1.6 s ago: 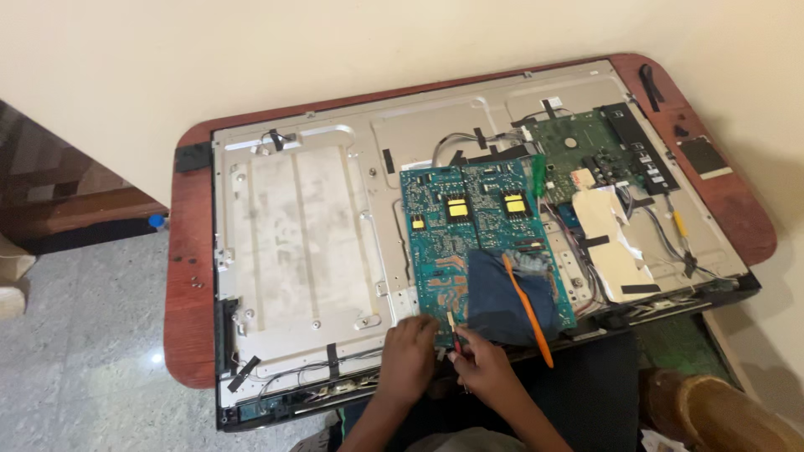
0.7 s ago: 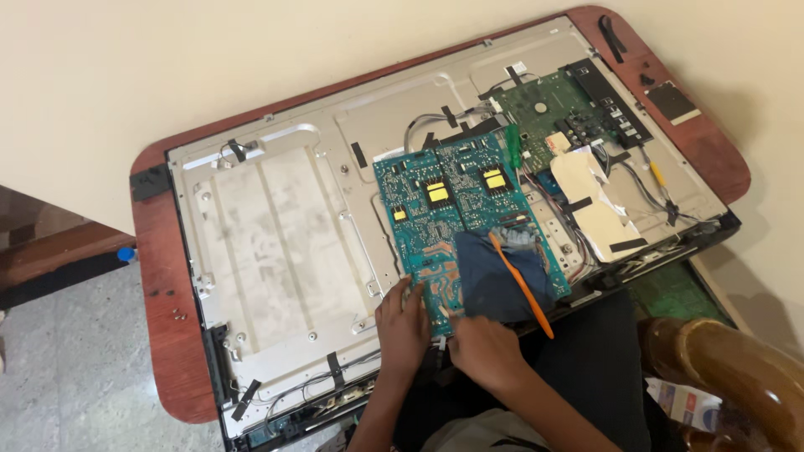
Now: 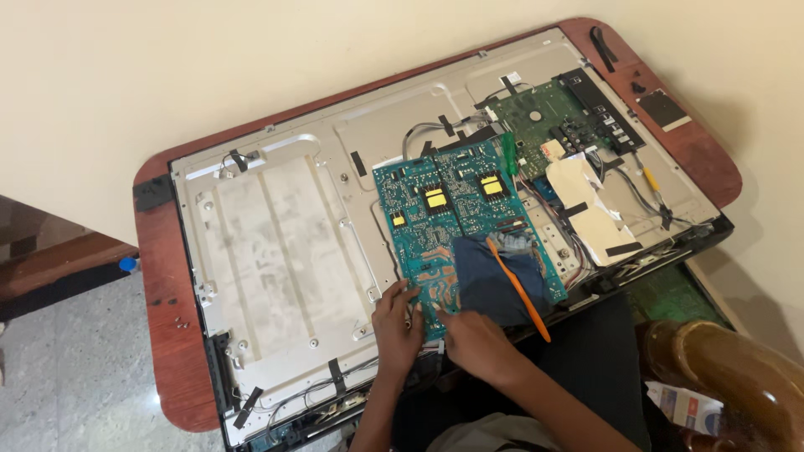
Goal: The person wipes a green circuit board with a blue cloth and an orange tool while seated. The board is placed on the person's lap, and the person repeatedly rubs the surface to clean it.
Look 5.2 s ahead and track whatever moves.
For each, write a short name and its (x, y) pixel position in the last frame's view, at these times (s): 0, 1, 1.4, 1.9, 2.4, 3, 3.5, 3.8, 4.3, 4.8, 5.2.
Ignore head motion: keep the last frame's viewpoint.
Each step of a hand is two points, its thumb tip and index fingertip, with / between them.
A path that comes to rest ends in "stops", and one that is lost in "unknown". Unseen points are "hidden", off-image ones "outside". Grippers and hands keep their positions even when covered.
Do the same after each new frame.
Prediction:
small red-handled metal scraper: (443, 316) hidden hidden hidden hidden hidden (461, 361) (450, 360) stops
left hand: (417, 309)/(416, 290) (426, 309)/(399, 279) (427, 306)/(402, 278) (425, 306)/(399, 277) (421, 306)/(396, 276) (406, 298)/(400, 277) (457, 371)/(448, 338) (451, 371)/(451, 338) (455, 341)/(447, 342) (456, 332)/(450, 342) (459, 332)/(450, 338)
right hand: (448, 330)/(437, 308) (459, 296)/(434, 292) (456, 291)/(435, 292) (460, 284)/(432, 283) (458, 286)/(432, 283) (445, 318)/(425, 289) (465, 374)/(460, 342) (455, 394)/(453, 366) (456, 386)/(461, 342) (459, 388)/(455, 357) (457, 390)/(457, 356)

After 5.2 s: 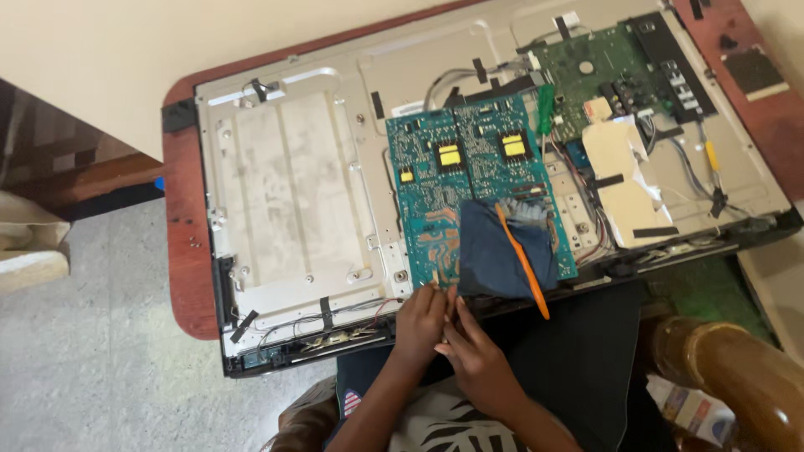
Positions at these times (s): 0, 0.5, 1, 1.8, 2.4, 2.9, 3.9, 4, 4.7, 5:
small red-handled metal scraper: (441, 314) (442, 311) (438, 311) (442, 300) (439, 303) (444, 289) (441, 294) (437, 308) (466, 301) (456, 308)
left hand: (452, 292)/(442, 296) (451, 296)/(442, 298) (445, 304)/(447, 287) (445, 286)/(443, 278) (447, 286)/(445, 279) (446, 291)/(443, 294) (446, 285)/(443, 287) (443, 285)/(442, 283) (463, 294)/(458, 286) (448, 289)/(446, 282)
right hand: (437, 347)/(444, 315) (435, 345)/(442, 313) (447, 207)/(444, 185) (444, 202)/(440, 179) (443, 200)/(441, 179) (446, 203)/(442, 180) (443, 203)/(440, 179) (441, 204)/(439, 179) (384, 331)/(388, 318) outside

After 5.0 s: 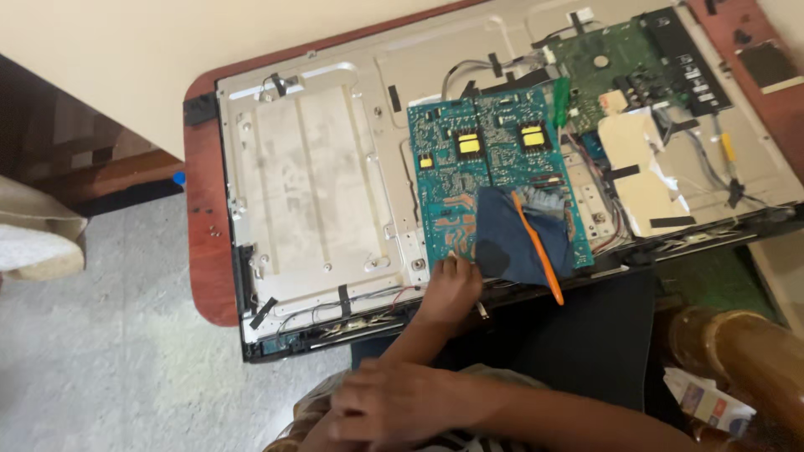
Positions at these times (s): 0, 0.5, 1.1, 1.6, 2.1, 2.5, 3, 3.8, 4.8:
small red-handled metal scraper: (474, 294) (462, 291) (462, 290) (457, 290) (458, 293) (459, 288) (464, 282) (457, 277) (455, 277)
left hand: (466, 276)/(464, 268) (461, 281)/(468, 265) (463, 279)/(466, 264) (460, 279)/(463, 263) (465, 277)/(456, 254) (468, 272)/(456, 257) (470, 264)/(462, 251) stops
right hand: outside/(344, 436) (354, 441)/(331, 431) (359, 433)/(344, 430) (370, 412)/(373, 402) (427, 278)/(439, 290) (487, 215)/(497, 235) (484, 213)/(497, 230) (482, 213)/(495, 229) (489, 204)/(490, 194)

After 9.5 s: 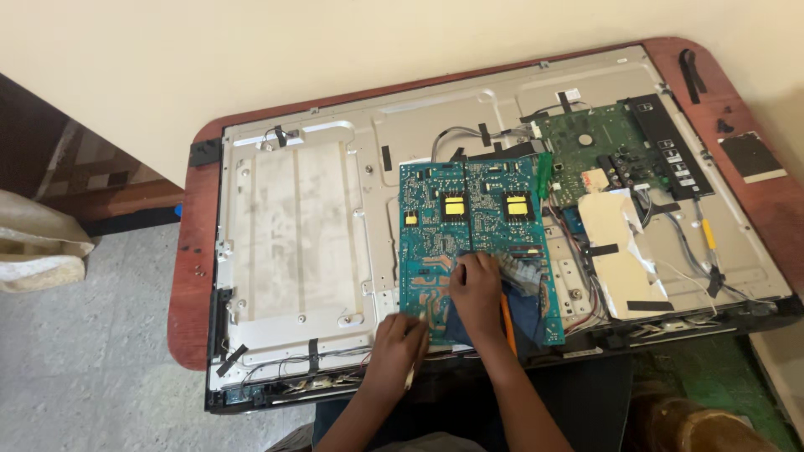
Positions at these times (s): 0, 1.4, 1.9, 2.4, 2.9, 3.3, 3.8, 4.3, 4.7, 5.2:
small red-handled metal scraper: (417, 352) (393, 330) (398, 335) (419, 356) (415, 348) (416, 357) (417, 352) (416, 357) (418, 348) (423, 360)
left hand: (423, 340)/(427, 324) (411, 321)/(418, 309) (415, 326)/(418, 317) (425, 335)/(427, 322) (423, 335)/(427, 320) (425, 338)/(429, 320) (421, 341)/(427, 322) (421, 338)/(427, 321) (416, 341)/(426, 324) (421, 356)/(430, 332)

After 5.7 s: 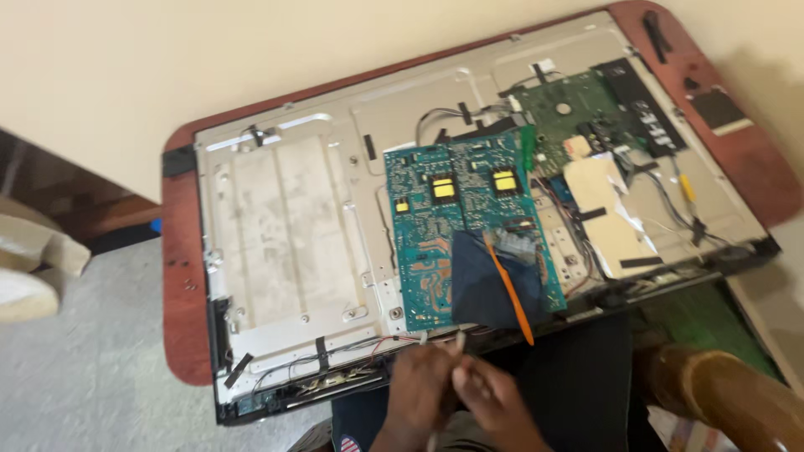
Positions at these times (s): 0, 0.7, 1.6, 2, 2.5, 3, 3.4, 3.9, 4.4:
small red-handled metal scraper: (448, 383) (452, 429) (437, 434) (462, 348) (452, 323) (456, 319) (460, 302) stops
left hand: (455, 370)/(452, 353) (436, 433)/(440, 419) (423, 418)/(433, 434) (416, 325)/(400, 318) (447, 326)/(423, 263) (446, 332)/(422, 264) (446, 332)/(426, 265) (444, 331)/(426, 265) (447, 330)/(434, 268)
right hand: (466, 367)/(454, 357) (465, 426)/(454, 419) outside/(458, 443) (459, 357)/(460, 325) (461, 335)/(445, 304) (471, 341)/(450, 308) (494, 327)/(455, 305) (493, 320)/(450, 306) (487, 325)/(448, 306)

